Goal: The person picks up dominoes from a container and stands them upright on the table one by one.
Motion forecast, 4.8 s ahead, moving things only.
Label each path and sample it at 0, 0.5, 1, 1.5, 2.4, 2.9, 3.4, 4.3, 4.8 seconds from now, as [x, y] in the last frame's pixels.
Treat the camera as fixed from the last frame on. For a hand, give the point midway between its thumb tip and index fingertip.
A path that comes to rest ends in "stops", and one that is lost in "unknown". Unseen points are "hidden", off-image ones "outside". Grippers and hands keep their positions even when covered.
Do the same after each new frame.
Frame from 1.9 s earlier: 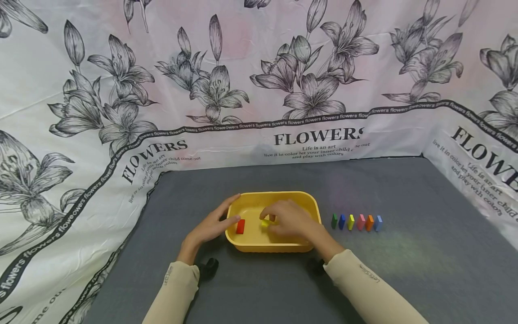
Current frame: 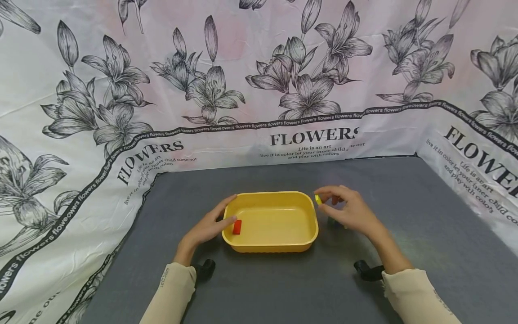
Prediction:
yellow domino: [318, 201] [345, 196] [376, 198] [385, 209] [382, 221] stops
right hand: [321, 200] [346, 196] [376, 195] [387, 206] [384, 219] [384, 219] [383, 216] [324, 203] [295, 209]

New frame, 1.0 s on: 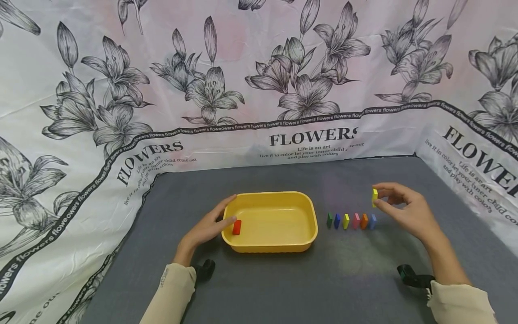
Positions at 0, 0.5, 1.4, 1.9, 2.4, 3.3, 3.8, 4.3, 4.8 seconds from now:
yellow domino: [375, 198] [384, 208] [381, 221] stops
right hand: [375, 195] [386, 206] [383, 219] [383, 219] [382, 216] [323, 203] [294, 209] [273, 217] [256, 228]

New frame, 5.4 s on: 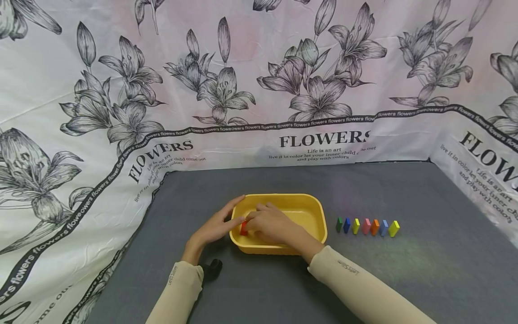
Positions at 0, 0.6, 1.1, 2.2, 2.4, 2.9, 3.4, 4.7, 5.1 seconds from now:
red domino: [244, 229] [244, 230] hidden [262, 228] [268, 225] [275, 216] [285, 212] [338, 204] [361, 203]
right hand: [254, 230] [248, 232] [249, 231] [264, 229] [267, 226] [275, 218] [285, 213] [338, 202] [362, 203]

